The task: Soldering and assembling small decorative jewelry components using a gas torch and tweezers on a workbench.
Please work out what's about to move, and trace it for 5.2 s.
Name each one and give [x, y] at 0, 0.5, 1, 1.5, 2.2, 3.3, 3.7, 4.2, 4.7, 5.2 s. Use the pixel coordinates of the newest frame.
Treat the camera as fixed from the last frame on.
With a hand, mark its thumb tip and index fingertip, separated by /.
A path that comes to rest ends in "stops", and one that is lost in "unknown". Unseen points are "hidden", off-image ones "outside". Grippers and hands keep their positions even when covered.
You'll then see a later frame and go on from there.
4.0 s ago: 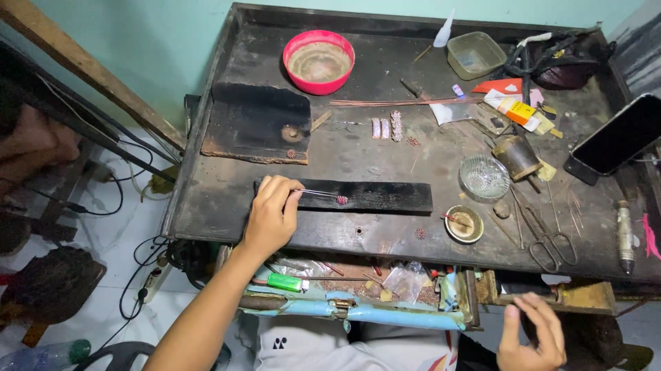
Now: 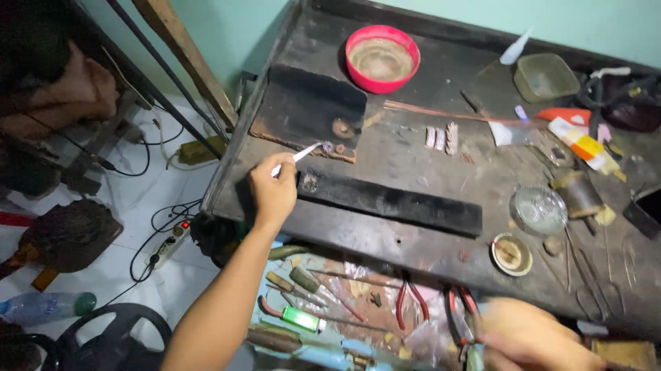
metal tweezers: [297, 157] [302, 152] [326, 180] [318, 181] [298, 151] [291, 155] [312, 164] [312, 167] [309, 161] [348, 199]
dark silvery flower ornament: [327, 147] [332, 141] [359, 181] [351, 183] [326, 145] [334, 144] stops
copper flower ornament: [464, 255] [464, 255] [464, 255] [464, 255] [464, 255] [464, 255] hidden hidden hidden [433, 201]
left hand: [289, 163]/[292, 158] [292, 161]/[295, 155] [312, 183]/[318, 182] [305, 183]/[311, 181] [285, 159]/[289, 156] [283, 159]/[282, 157] [300, 172]/[300, 168] [301, 173]/[298, 172] [300, 166]/[301, 170] [335, 195]/[337, 200]
right hand: [442, 322]/[450, 316] [387, 311]/[392, 313] [417, 256]/[418, 261] [431, 269]/[435, 274] [439, 261]/[438, 264] [486, 263]/[466, 266] [506, 248]/[516, 235] [472, 267]/[475, 251] [433, 224]/[435, 213] [428, 210]/[435, 194]

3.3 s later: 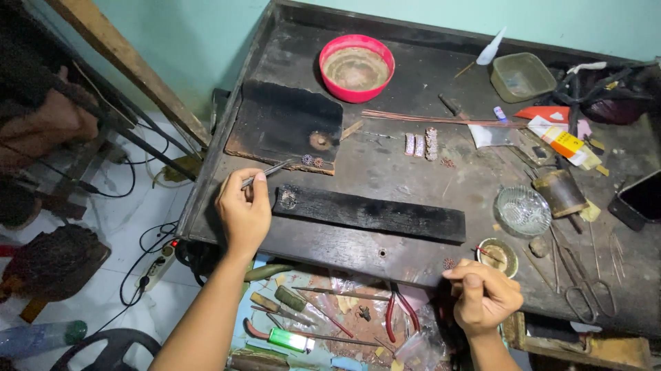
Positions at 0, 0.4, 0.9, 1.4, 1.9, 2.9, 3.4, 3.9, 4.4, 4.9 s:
metal tweezers: [268, 172] [288, 181] [289, 183] [285, 178] [326, 214] [376, 250] [367, 242] [321, 205] [308, 187] [308, 189]
copper flower ornament: [449, 264] hidden hidden hidden [409, 212] [426, 228] [427, 228] [412, 213] [388, 204] [374, 212]
left hand: [260, 177]/[260, 175] [278, 190]/[277, 186] [279, 191]/[276, 190] [277, 184]/[278, 188] [313, 210]/[315, 216] [366, 256]/[367, 250] [357, 247]/[358, 243] [311, 206]/[311, 209] [302, 189]/[302, 192] [302, 190]/[302, 192]
right hand: [469, 269]/[451, 273] [487, 253]/[496, 240] [457, 273]/[459, 256] [412, 234]/[412, 223] [407, 220]/[412, 203] [425, 242]/[439, 222] [427, 243]/[444, 222] [418, 217]/[420, 209] [395, 208]/[389, 202] [380, 214]/[374, 211]

